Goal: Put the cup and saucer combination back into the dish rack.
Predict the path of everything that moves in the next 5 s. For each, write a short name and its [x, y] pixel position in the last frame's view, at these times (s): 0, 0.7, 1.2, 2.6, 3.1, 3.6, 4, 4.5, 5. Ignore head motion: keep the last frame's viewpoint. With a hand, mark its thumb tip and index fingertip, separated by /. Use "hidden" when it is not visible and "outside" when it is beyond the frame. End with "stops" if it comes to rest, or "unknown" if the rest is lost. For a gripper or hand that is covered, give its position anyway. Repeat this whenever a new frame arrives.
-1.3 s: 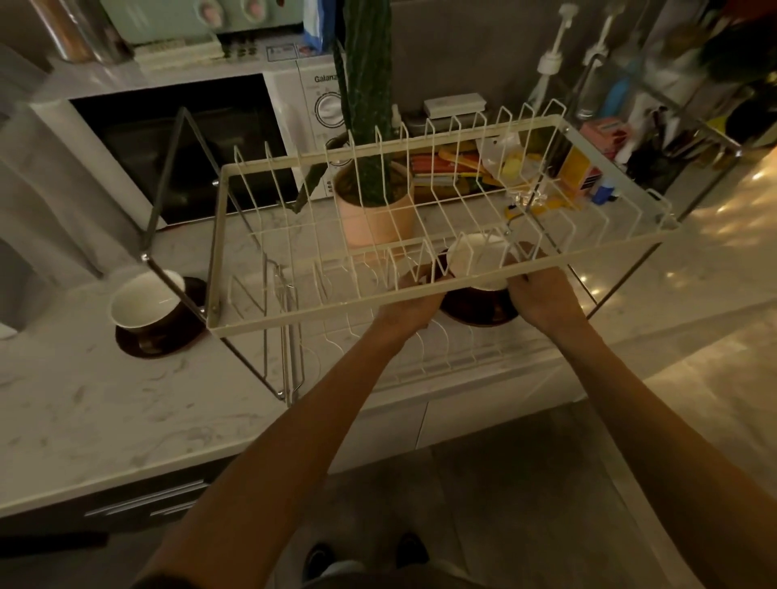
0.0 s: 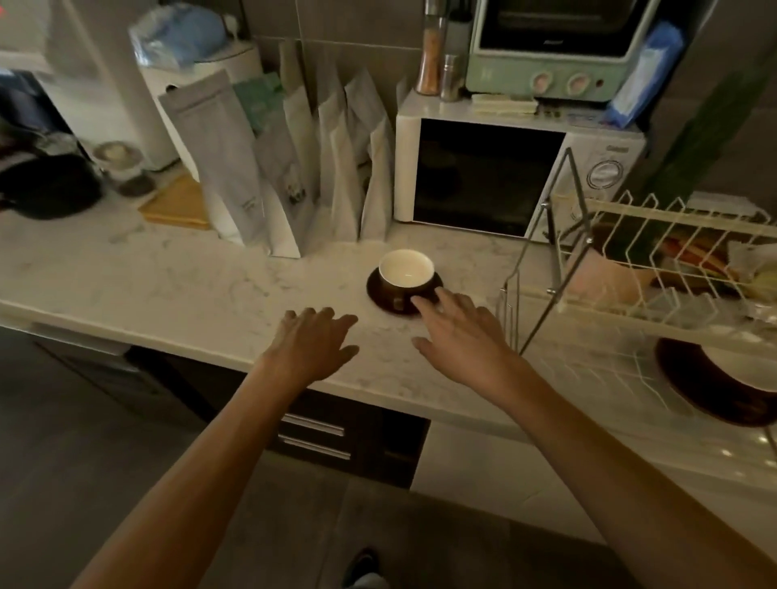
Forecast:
brown and white cup with saucer: [406, 281] [406, 281] [405, 279] [397, 358] [465, 442] [594, 464] [632, 409] [612, 356] [604, 344]
left hand: [359, 343]/[356, 309] [375, 256]/[359, 249] [386, 261]/[382, 259] [373, 345]/[369, 326] [439, 433]/[432, 403] [555, 449]/[543, 413] [593, 391]/[575, 363] [570, 340]/[563, 323] [565, 324]/[549, 319]
right hand: [415, 336]/[416, 292] [420, 258]/[435, 255] [426, 259]/[430, 256] [432, 341]/[431, 324] [500, 415]/[494, 391] [625, 443]/[613, 414] [661, 392]/[652, 368] [636, 338]/[623, 336] [626, 330]/[617, 319]

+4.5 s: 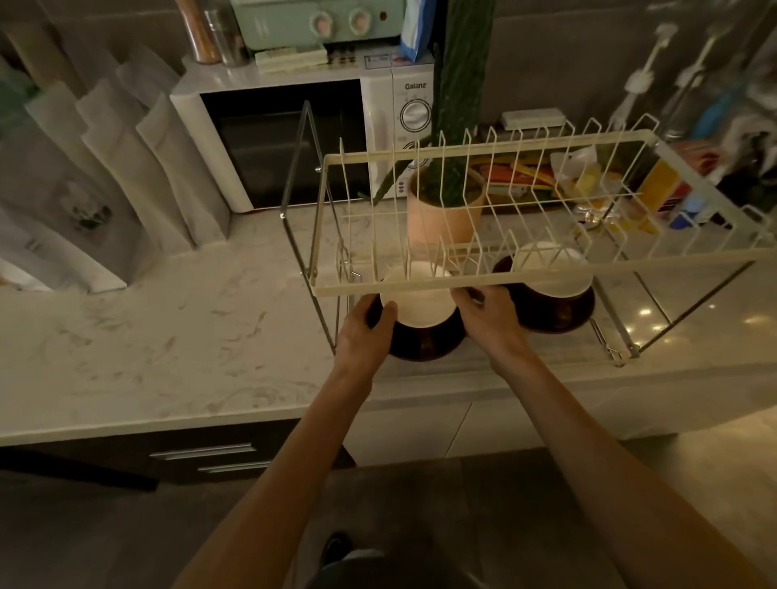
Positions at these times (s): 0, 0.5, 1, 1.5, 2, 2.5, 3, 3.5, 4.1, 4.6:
brown and white cup with saucer: [420, 310] [414, 298] [411, 296] [412, 297] [428, 299] stops
brown and white cup with saucer: [548, 285] [548, 285] [548, 285] [548, 285] [548, 285] [548, 285] [542, 288] [538, 289] stops
left hand: [391, 302]/[387, 285] [385, 286]/[380, 283] [384, 281]/[381, 274] [382, 280]/[376, 275] [435, 296]/[429, 270] [533, 302]/[521, 272] [536, 272]/[504, 265] [527, 282]/[507, 278] [521, 285]/[504, 284] [513, 280]/[497, 278]
right hand: [451, 281]/[448, 280] [445, 275]/[443, 264] [442, 271]/[441, 264] [444, 270]/[442, 263] [470, 275]/[473, 268] [579, 270]/[596, 251] [580, 272]/[576, 271] [575, 275]/[569, 275] [568, 275]/[566, 273] [569, 272]/[571, 272]

